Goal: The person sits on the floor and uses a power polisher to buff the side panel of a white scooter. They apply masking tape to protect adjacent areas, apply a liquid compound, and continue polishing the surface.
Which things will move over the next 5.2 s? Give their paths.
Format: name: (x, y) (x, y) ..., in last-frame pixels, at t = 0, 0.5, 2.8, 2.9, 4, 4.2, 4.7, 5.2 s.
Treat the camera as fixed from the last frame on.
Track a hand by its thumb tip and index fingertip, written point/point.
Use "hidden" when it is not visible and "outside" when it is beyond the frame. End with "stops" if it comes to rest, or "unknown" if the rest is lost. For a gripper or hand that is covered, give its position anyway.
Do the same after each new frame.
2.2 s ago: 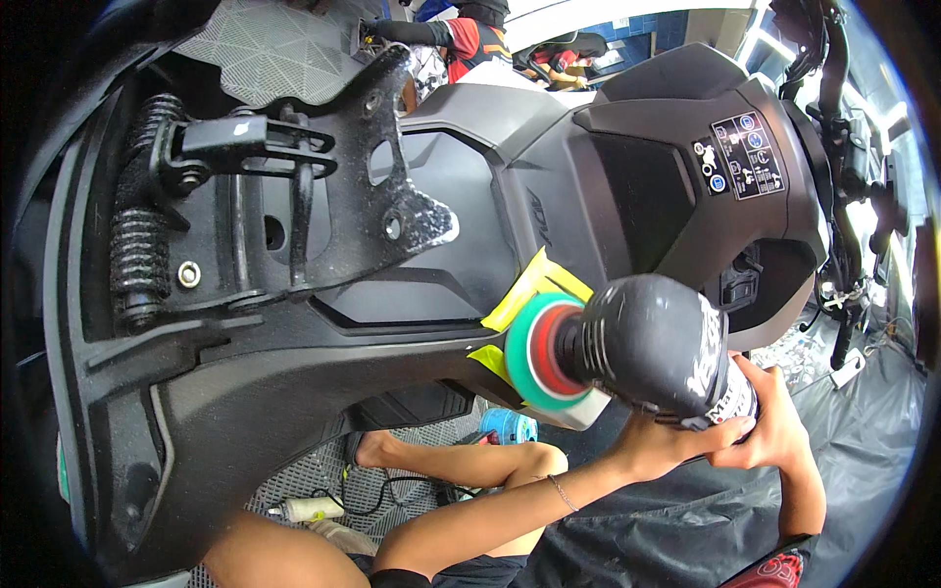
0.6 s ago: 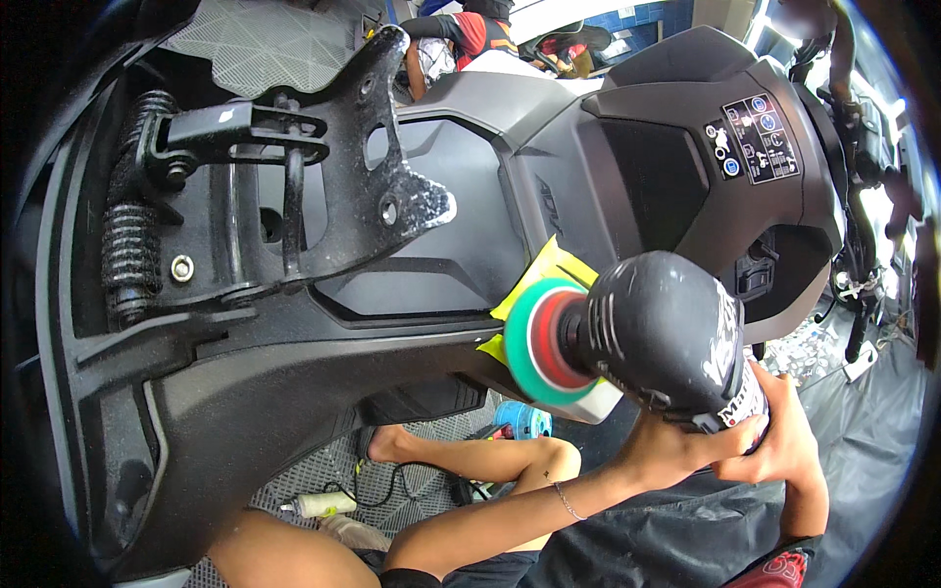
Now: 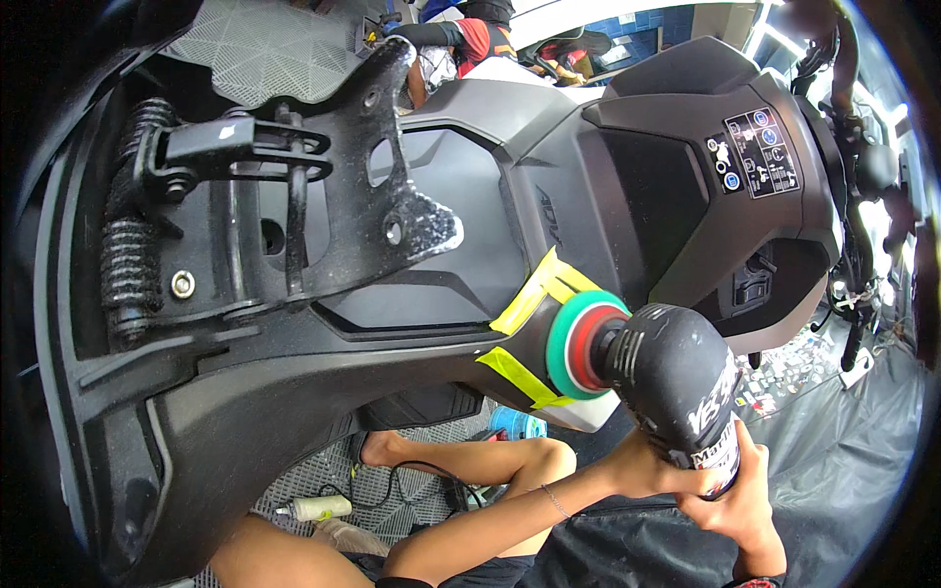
black power polisher with green pad: (662, 379) (649, 396) (652, 420) (649, 420) (637, 394) (643, 395) (637, 384) (669, 405)
left hand: (711, 479)/(726, 425) (674, 505)/(699, 466) (660, 530)/(697, 481) (659, 528)/(694, 484) (652, 518)/(689, 470) (662, 515)/(695, 467) (661, 500)/(687, 467) (722, 499)/(721, 446)
right hand: (686, 491)/(715, 416) (643, 500)/(692, 439) (632, 527)/(681, 471) (628, 531)/(684, 465) (623, 526)/(682, 448) (630, 523)/(688, 449) (627, 521)/(695, 426) (687, 515)/(700, 444)

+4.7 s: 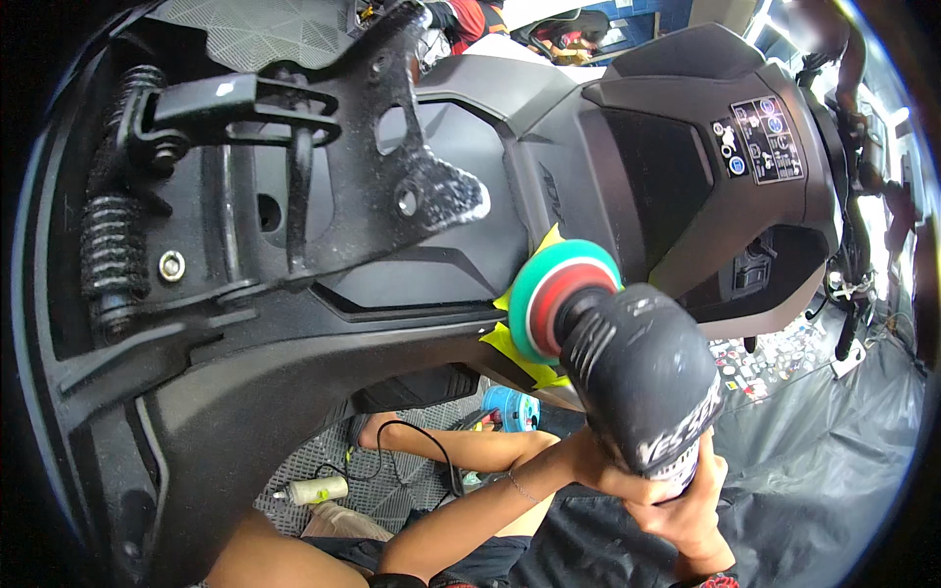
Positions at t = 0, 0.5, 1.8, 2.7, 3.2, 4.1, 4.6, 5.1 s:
black power polisher with green pad: (635, 365) (667, 386) (579, 426) (515, 471) (482, 501) (504, 531) (492, 580) outside
left hand: (660, 482)/(685, 448) (721, 482)/(718, 429) (614, 511)/(622, 457) (557, 539)/(551, 485) (506, 554)/(489, 506) (482, 578)/(485, 533) outside/(443, 581) outside/(417, 585)
right hand: (626, 502)/(693, 408) (685, 498)/(697, 426) (640, 534)/(555, 520) (513, 549)/(470, 521) (506, 470)/(511, 444) (523, 470)/(507, 457) outside outside/(477, 582)

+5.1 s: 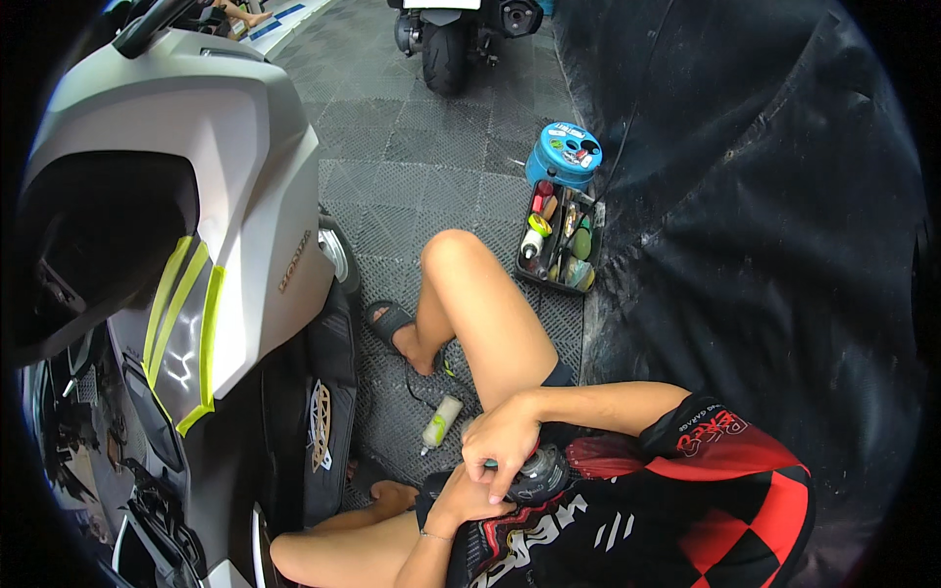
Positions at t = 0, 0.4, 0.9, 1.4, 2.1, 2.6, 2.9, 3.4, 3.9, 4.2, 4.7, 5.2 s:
black power polisher with green pad: (532, 475) (479, 512) (431, 559) (385, 568) outside outside outside outside (427, 542) (376, 530) (389, 476) (401, 475)
left hand: (511, 510)/(504, 481) (523, 483)/(516, 439) (505, 470)/(492, 441) (488, 480)/(463, 432) (455, 489)/(380, 447) (477, 484)/(412, 443) (477, 487)/(415, 444) (489, 479)/(470, 450) (499, 475)/(477, 450) (511, 463)/(475, 461) (522, 452)/(500, 441) (398, 506)/(378, 490)
right hand: (496, 506)/(508, 475) (502, 470)/(508, 444) (456, 454)/(468, 436) (360, 358)/(371, 413) (349, 383)/(356, 423) (373, 493)/(354, 485) (384, 492)/(354, 494) (469, 475)/(436, 515) (479, 472)/(446, 486) (458, 462)/(424, 464) (442, 463)/(414, 441) (413, 459)/(407, 455)

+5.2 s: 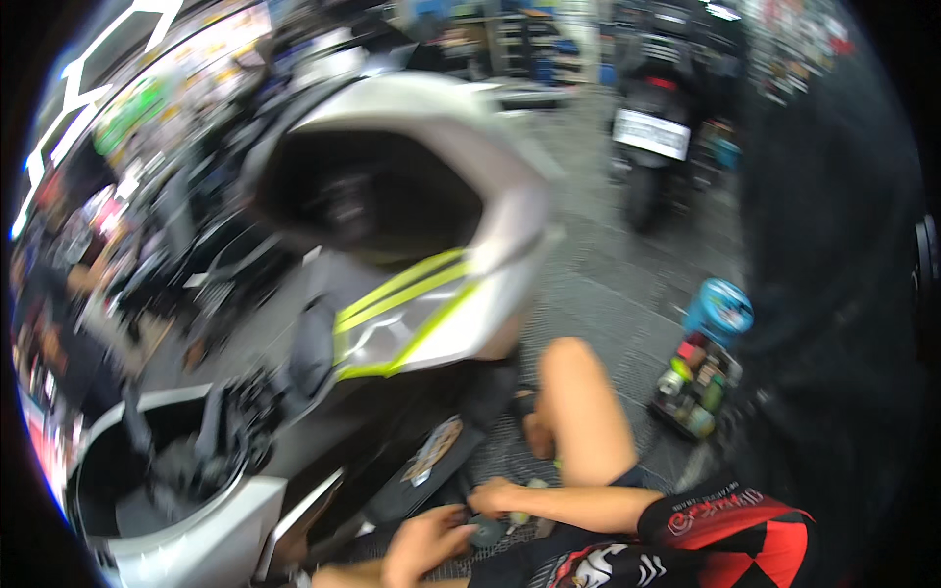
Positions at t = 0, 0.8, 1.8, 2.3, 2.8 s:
black power polisher with green pad: (479, 517) (325, 498) hidden hidden hidden
black plastic scooter trim panel: (176, 463) (176, 463) (162, 408) (113, 314) (158, 490)
grey microfiber cloth: (187, 460) (187, 460) (189, 455) (159, 362) (180, 471)
left hand: (471, 532)/(461, 514) (207, 508)/(216, 522) (119, 535)/(119, 544) (120, 538)/(119, 546) (121, 543)/(120, 548)
right hand: (491, 515)/(487, 510) (569, 411)/(570, 397) (181, 452)/(188, 433) (122, 335)/(131, 294) (166, 522)/(182, 508)

